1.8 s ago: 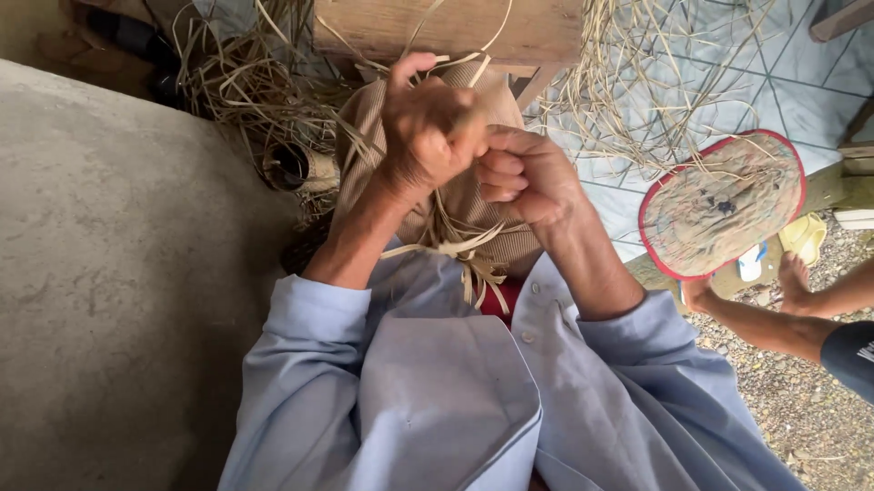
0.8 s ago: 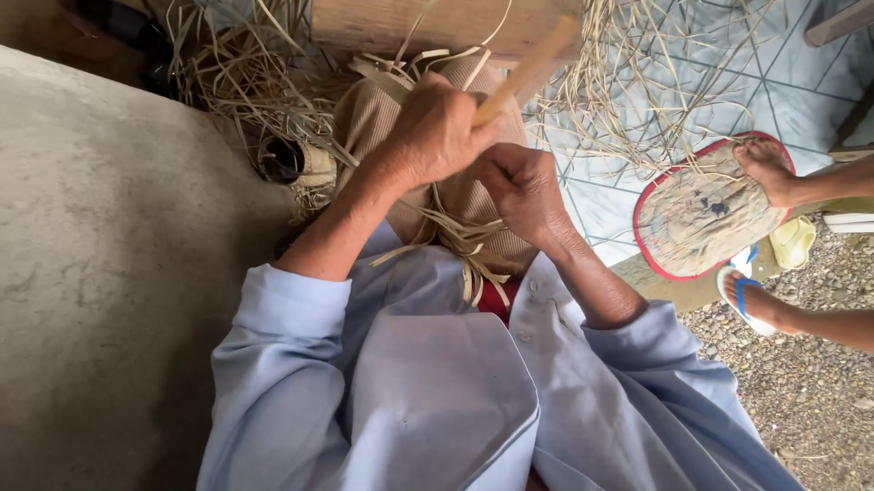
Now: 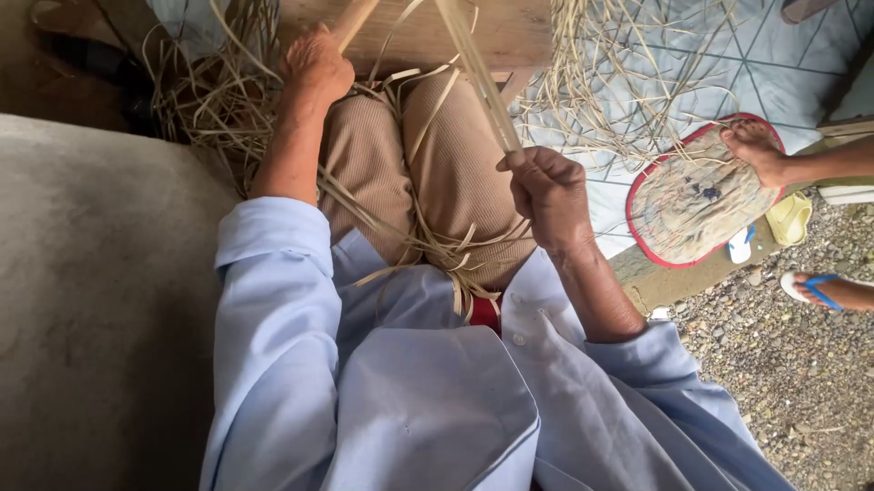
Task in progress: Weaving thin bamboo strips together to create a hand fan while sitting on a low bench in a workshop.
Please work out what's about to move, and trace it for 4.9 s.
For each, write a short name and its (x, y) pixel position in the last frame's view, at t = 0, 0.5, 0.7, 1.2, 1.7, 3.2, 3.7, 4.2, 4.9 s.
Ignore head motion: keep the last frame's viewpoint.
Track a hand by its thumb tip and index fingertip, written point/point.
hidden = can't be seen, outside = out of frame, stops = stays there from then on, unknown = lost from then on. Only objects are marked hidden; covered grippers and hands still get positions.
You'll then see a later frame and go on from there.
flat wooden stick tool: (354, 20) (331, 35) stops
bunch of thin bamboo strips: (481, 79) (437, 76) (391, 113) (387, 144) (397, 148) (246, 139) (379, 195) (439, 206) (439, 186)
left hand: (338, 62)/(326, 39) (402, 105)/(422, 67) (388, 96)/(399, 98) (417, 157)/(424, 149) (323, 113)/(336, 118) outside/(22, 148) (350, 168)/(369, 167) (427, 176)/(449, 171) (419, 177)/(425, 165)
right hand: (512, 154)/(503, 172) (489, 159)/(480, 174) (464, 173)/(462, 178) (427, 168)/(432, 211) (440, 177)/(443, 212) (412, 110)/(392, 102) (596, 150)/(524, 79) (438, 188)/(431, 181) (437, 211)/(441, 233)

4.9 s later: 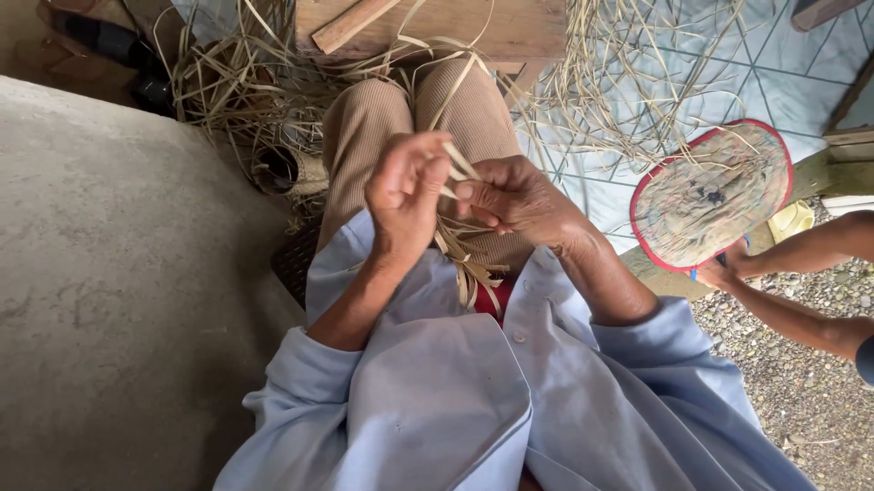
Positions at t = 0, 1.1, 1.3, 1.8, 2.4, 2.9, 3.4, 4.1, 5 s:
bunch of thin bamboo strips: (460, 166) (475, 168) (482, 163) (490, 167) (480, 167) (479, 168) (475, 168) (477, 161) (486, 154)
left hand: (441, 156)/(447, 145) (452, 180)/(447, 177) (450, 185)/(448, 187) (462, 217)/(465, 210) (458, 225)/(460, 223) (458, 224)/(461, 221) (458, 223)/(460, 219) (460, 218)/(459, 211) (461, 204)/(462, 202)
right hand: (456, 193)/(459, 215) (463, 186)/(454, 185) (458, 188)/(450, 180) (470, 212)/(462, 193) (458, 228)/(453, 209) (458, 231)/(455, 214) (453, 228)/(451, 213) (452, 222)/(450, 204) (457, 206)/(455, 188)

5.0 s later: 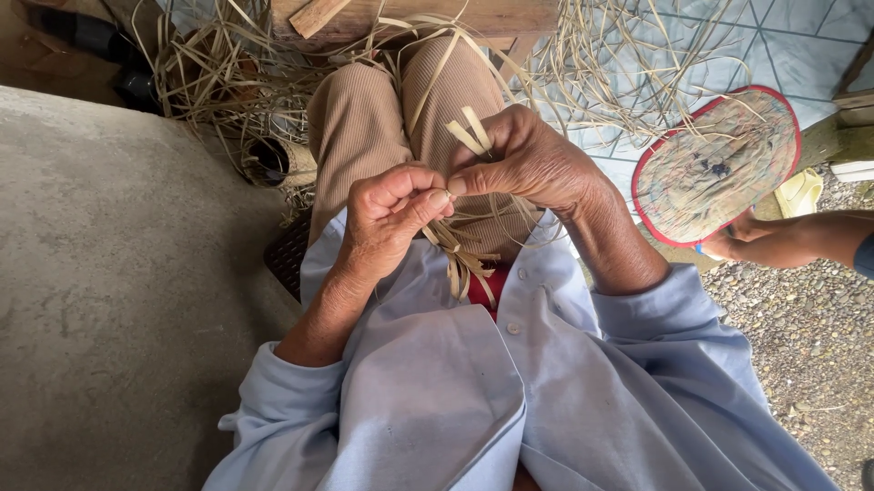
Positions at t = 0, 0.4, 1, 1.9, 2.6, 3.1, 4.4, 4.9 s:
bunch of thin bamboo strips: (472, 139) (476, 137) (476, 147) (478, 146) (476, 156) (477, 146) (482, 145) (464, 155)
left hand: (448, 194)/(450, 191) (448, 188)/(448, 185) (452, 196)/(451, 193) (447, 192)/(446, 191) (449, 190)/(448, 188) (447, 185)/(440, 154) (431, 178)/(431, 165) (417, 166)/(418, 163)
right hand: (445, 196)/(441, 177) (441, 192)/(441, 173) (451, 199)/(445, 178) (437, 193)/(437, 174) (438, 189)/(440, 179) (451, 180)/(452, 178) (442, 176)/(440, 174) (432, 177)/(425, 173)

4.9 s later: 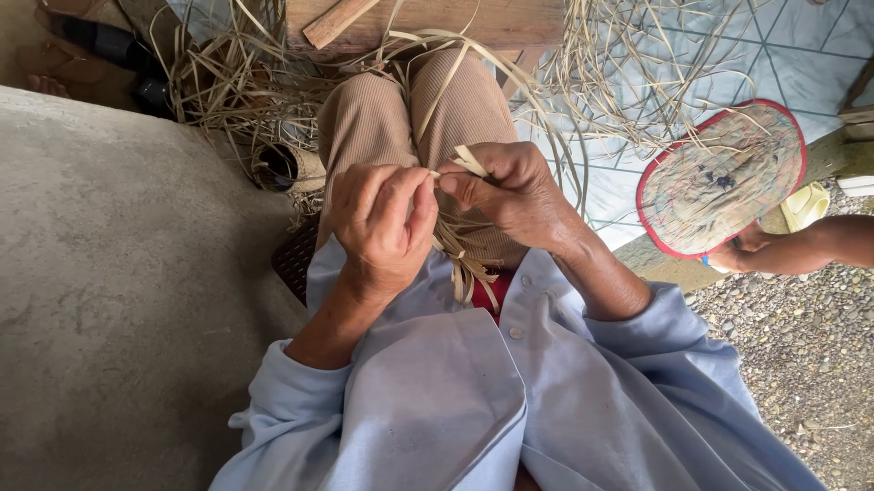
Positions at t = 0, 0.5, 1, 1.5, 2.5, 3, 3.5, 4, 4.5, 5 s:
bunch of thin bamboo strips: (470, 164) (474, 155) (466, 214) (492, 147) (486, 164) (492, 165) (493, 158) (472, 166) (472, 148) (483, 145)
left hand: (424, 173)/(425, 171) (450, 187)/(449, 173) (429, 162)/(432, 160) (439, 187)/(435, 180) (444, 204)/(443, 209) (451, 204)/(445, 199) (435, 191)/(433, 190) (436, 200)/(437, 202) (407, 168)/(414, 175) (418, 170)/(421, 179)
right hand: (438, 184)/(431, 181) (458, 182)/(456, 192) (442, 159)/(448, 144) (444, 188)/(444, 171) (442, 218)/(443, 203) (453, 218)/(450, 204) (444, 197)/(443, 189) (442, 207)/(436, 199) (435, 185)/(427, 161) (422, 174)/(430, 159)

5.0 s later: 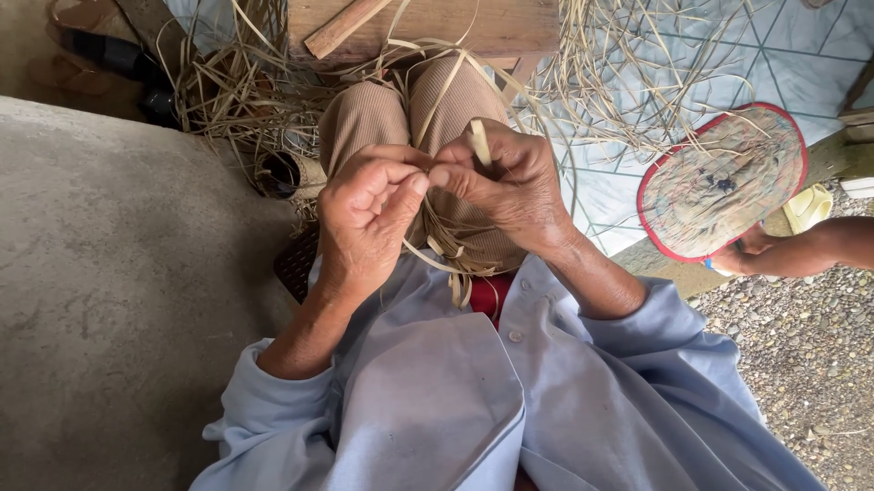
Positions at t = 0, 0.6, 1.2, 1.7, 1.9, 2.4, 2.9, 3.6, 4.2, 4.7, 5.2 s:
bunch of thin bamboo strips: (481, 150) (477, 148) (483, 147) (481, 140) (494, 127) (558, 116) (556, 110) (551, 84) (492, 77) (466, 99) (386, 151)
left hand: (417, 175)/(421, 184) (422, 196)/(424, 211) (446, 208)/(429, 219) (422, 162)/(451, 197) (473, 179)/(472, 188) (484, 230)/(492, 226) (257, 168)/(241, 153) (413, 126)/(419, 137) (294, 57)/(301, 61) (462, 121)/(464, 130) (72, 108)/(123, 75)
right hand: (422, 180)/(430, 165) (447, 176)/(453, 160) (495, 124)/(504, 123) (445, 165)/(459, 164) (445, 163)/(465, 166) (608, 27)/(621, 48) outside/(684, 44) (636, 43)/(635, 54) (641, 73)/(678, 116) (486, 98)/(496, 96) outside

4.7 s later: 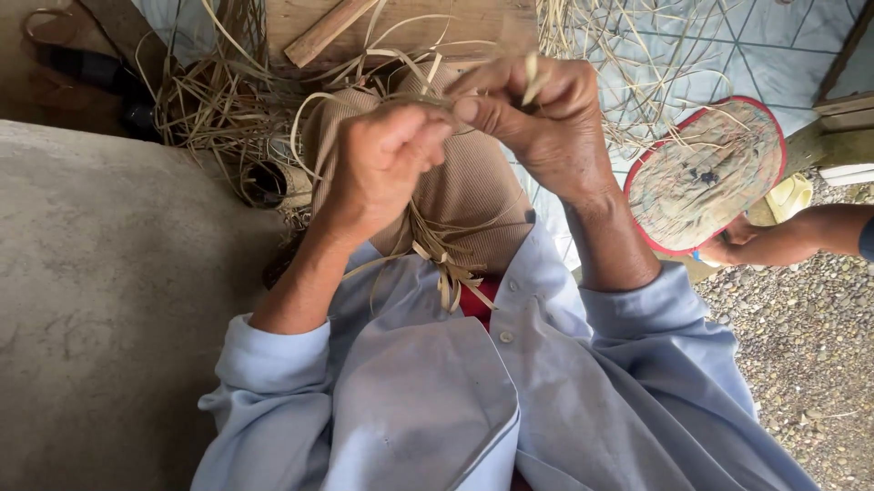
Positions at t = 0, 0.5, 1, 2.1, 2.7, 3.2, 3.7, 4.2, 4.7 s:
bunch of thin bamboo strips: (444, 102) (364, 157) (411, 137) (443, 116) (425, 96) (416, 136) (471, 151) (596, 132) (574, 93)
left hand: (441, 124)/(444, 133) (37, 126)/(92, 90) (368, 142)/(390, 130) (394, 214)/(401, 197) (427, 155)/(411, 174) (410, 231)/(427, 221) (406, 173)/(392, 132) (338, 20)/(340, 23) (386, 158)/(397, 159)
right hand: (464, 100)/(473, 98) outside/(860, 21) (439, 159)/(430, 176) (480, 74)/(467, 89) (436, 151)/(424, 135) (530, 95)/(459, 20) (461, 116)/(437, 129) (765, 15)/(782, 40) (688, 11)/(706, 70)

